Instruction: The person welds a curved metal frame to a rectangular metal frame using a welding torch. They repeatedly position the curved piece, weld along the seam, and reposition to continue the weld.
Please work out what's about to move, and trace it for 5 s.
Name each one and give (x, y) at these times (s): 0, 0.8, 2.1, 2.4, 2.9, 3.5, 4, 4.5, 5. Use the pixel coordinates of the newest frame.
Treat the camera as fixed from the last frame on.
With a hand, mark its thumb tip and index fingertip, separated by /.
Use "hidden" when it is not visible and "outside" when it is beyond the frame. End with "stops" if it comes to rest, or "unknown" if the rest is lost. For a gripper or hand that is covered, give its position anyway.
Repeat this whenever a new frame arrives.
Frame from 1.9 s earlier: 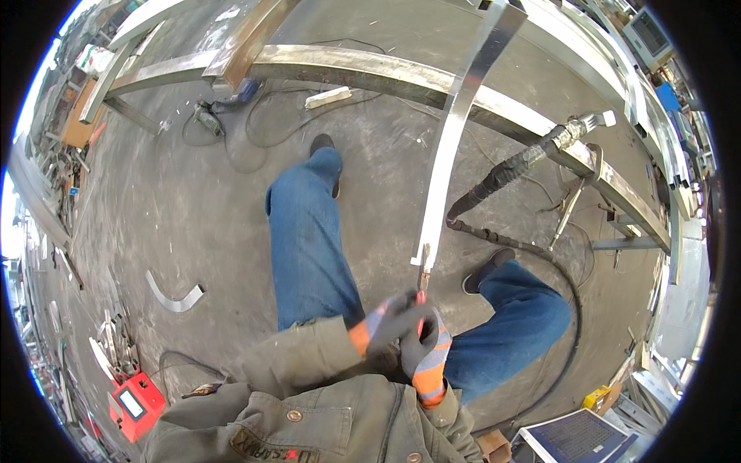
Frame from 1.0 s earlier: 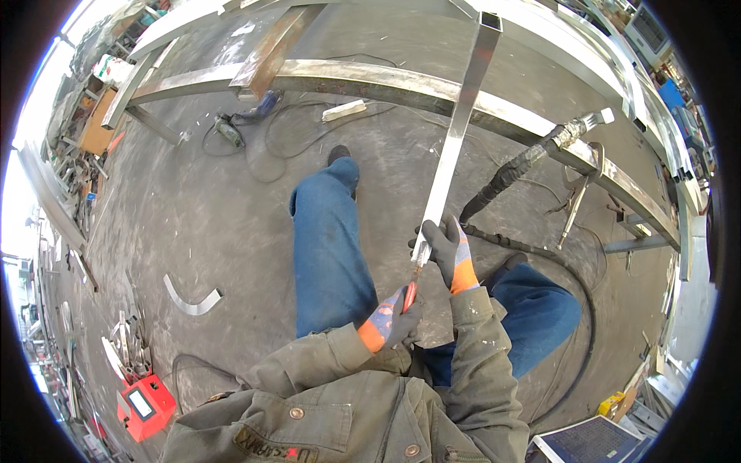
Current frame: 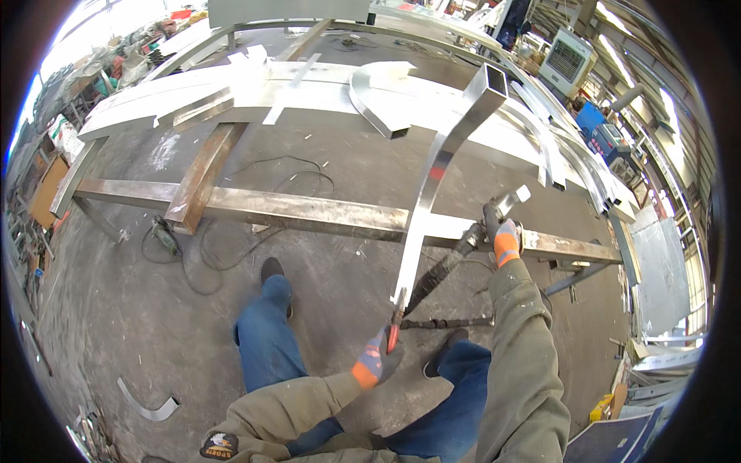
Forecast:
curved square metal tube: (435, 170) (424, 186) (429, 166) (428, 167) (426, 165) (428, 167) (430, 164) (427, 172) (429, 162)
silver welding torch with cable: (500, 208) (519, 346) (465, 297) (463, 298) (467, 301) (464, 297) (471, 299) (467, 297) (465, 297)
right hand: (485, 208)/(503, 223) (495, 382)/(460, 370) (458, 331)/(424, 331) (457, 332)/(421, 334) (458, 336)/(424, 336) (457, 334)/(429, 328) (465, 333)/(433, 329) (458, 338)/(426, 329) (463, 335)/(423, 335)

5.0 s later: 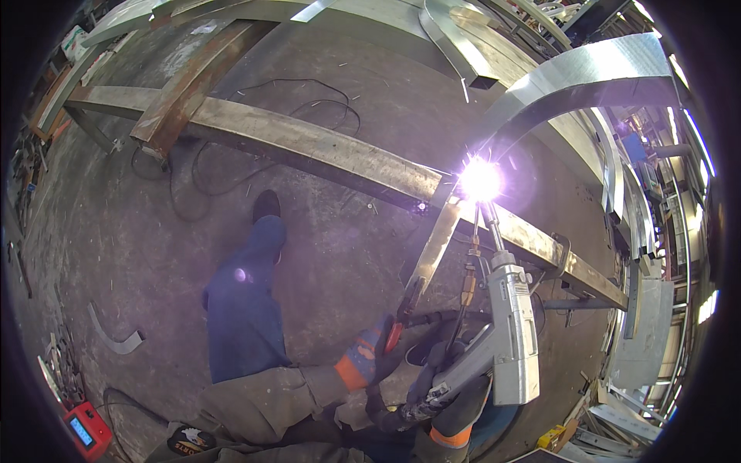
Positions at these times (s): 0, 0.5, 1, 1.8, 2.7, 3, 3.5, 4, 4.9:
silver welding torch with cable: (508, 332) (502, 337) (496, 341) (487, 350) (477, 363) (475, 367) (469, 373) (465, 378) (457, 388)
left hand: (400, 348)/(399, 334) (402, 345)/(402, 332) (412, 345)/(420, 327) (420, 341)/(412, 328) (420, 339)/(416, 325) (407, 345)/(403, 324) (398, 343)/(395, 325) stops
right hand: (490, 379)/(435, 352) (486, 380)/(435, 350) (478, 386)/(436, 356) (464, 395)/(431, 366) (457, 402)/(430, 373) (457, 408)/(432, 378) (446, 414)/(427, 383) (446, 417)/(427, 388) (438, 425)/(419, 394)

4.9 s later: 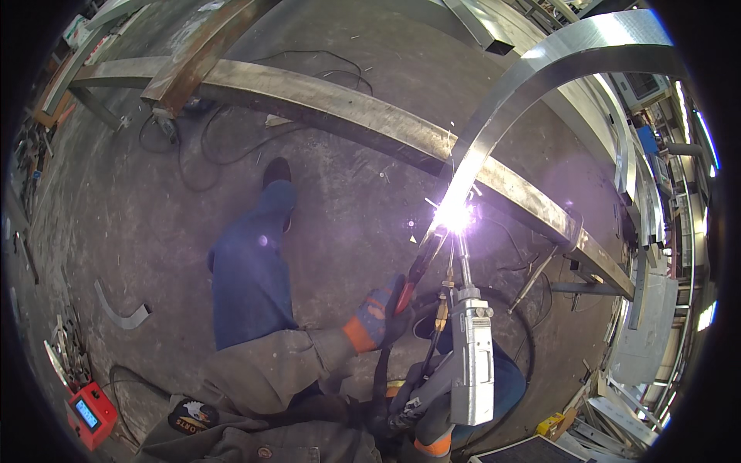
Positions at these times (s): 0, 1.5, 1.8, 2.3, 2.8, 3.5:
curved square metal tube: (499, 105) (497, 108) (495, 108) (494, 110) (487, 116) (486, 106)
silver welding torch with cable: (469, 358) hidden hidden hidden (452, 377) (489, 410)

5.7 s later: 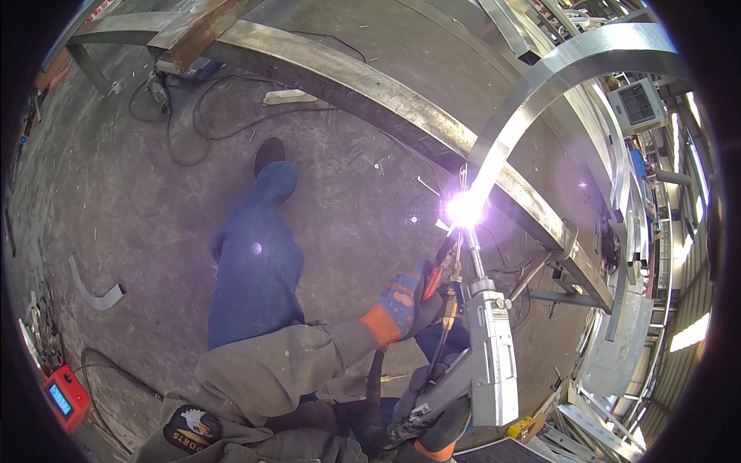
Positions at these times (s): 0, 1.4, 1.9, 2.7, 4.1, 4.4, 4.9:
curved square metal tube: (518, 110) (518, 110) (516, 111) (518, 125) stops
red-handled clamp: (438, 271) (437, 270) (434, 275) (421, 300) stops
silver welding torch with cable: (487, 354) (494, 348) (493, 367) (517, 323) (514, 325) (510, 329) (502, 338)
left hand: (434, 298)/(429, 278) (434, 297)/(430, 278) (432, 304)/(425, 274) (420, 330)/(417, 301) stops
right hand: (460, 399)/(427, 365) (476, 392)/(442, 362) (483, 405)/(451, 367) (495, 366)/(445, 340) (496, 372)/(450, 336) (494, 374)/(453, 339) (483, 382)/(444, 354)

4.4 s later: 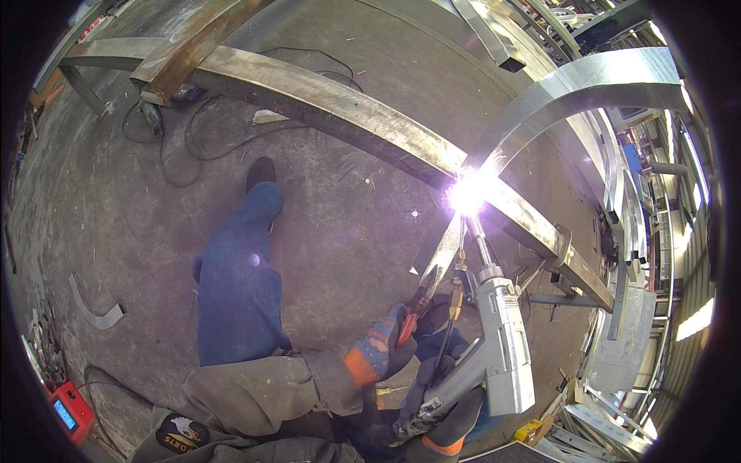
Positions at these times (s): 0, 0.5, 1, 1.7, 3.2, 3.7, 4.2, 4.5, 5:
red-handled clamp: (413, 315) (412, 315) (411, 314) (405, 334) stops
silver welding torch with cable: (500, 344) (493, 352) (484, 361) (518, 337) (520, 320) (513, 326) (505, 332) (501, 335) (494, 341)
left hand: (413, 344)/(409, 319) (411, 342)/(408, 322) (410, 340)/(407, 322) (407, 361)/(400, 340) (407, 361)/(400, 327) (405, 357)/(399, 328) (404, 359)/(400, 335) (405, 360)/(399, 341) (405, 360)/(399, 342)
right hand: (484, 389)/(444, 354) (474, 396)/(437, 369) (479, 406)/(445, 375) (499, 379)/(438, 363) (504, 363)/(448, 342) (500, 373)/(447, 341) (487, 378)/(443, 351) (481, 384)/(435, 357) (479, 384)/(443, 352)

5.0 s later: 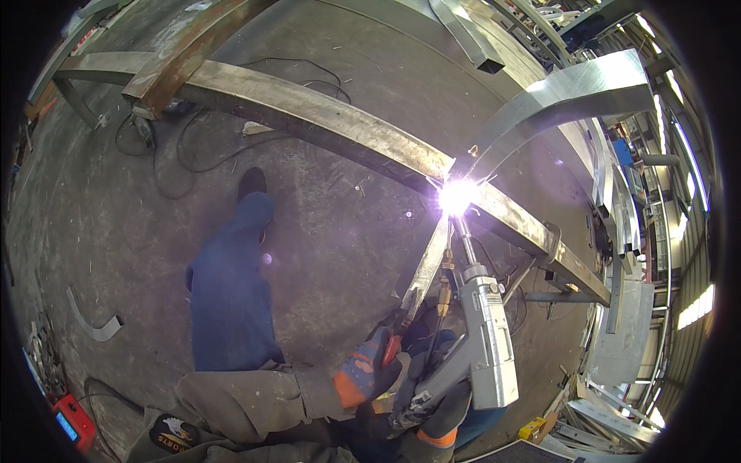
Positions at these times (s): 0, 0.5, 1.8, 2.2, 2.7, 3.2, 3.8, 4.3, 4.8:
curved square metal tube: (487, 145) (475, 159) (432, 228) (432, 229) (432, 231) (431, 231) (432, 230) (445, 206) (437, 184)
red-handled clamp: (397, 336) (391, 335) (353, 400) (354, 400) (354, 400) (354, 400) (355, 399) (353, 398) (345, 390)
silver welding torch with cable: (485, 340) (481, 370) (453, 352) (452, 351) (449, 354) (444, 359) (438, 363) (470, 375) (484, 347)
left hand: (399, 363)/(391, 345) (398, 366)/(393, 356) (362, 426)/(358, 419) (363, 425)/(358, 414) (365, 425)/(362, 415) (366, 424)/(362, 415) (366, 422)/(360, 416) (363, 424)/(357, 417) (349, 400)/(350, 402)
right hand: (471, 383)/(434, 353) (461, 408)/(433, 369) (435, 391)/(409, 366) (432, 388)/(406, 372) (430, 390)/(407, 370) (429, 393)/(401, 377) (421, 396)/(401, 380) (451, 409)/(433, 373) (468, 386)/(440, 346)

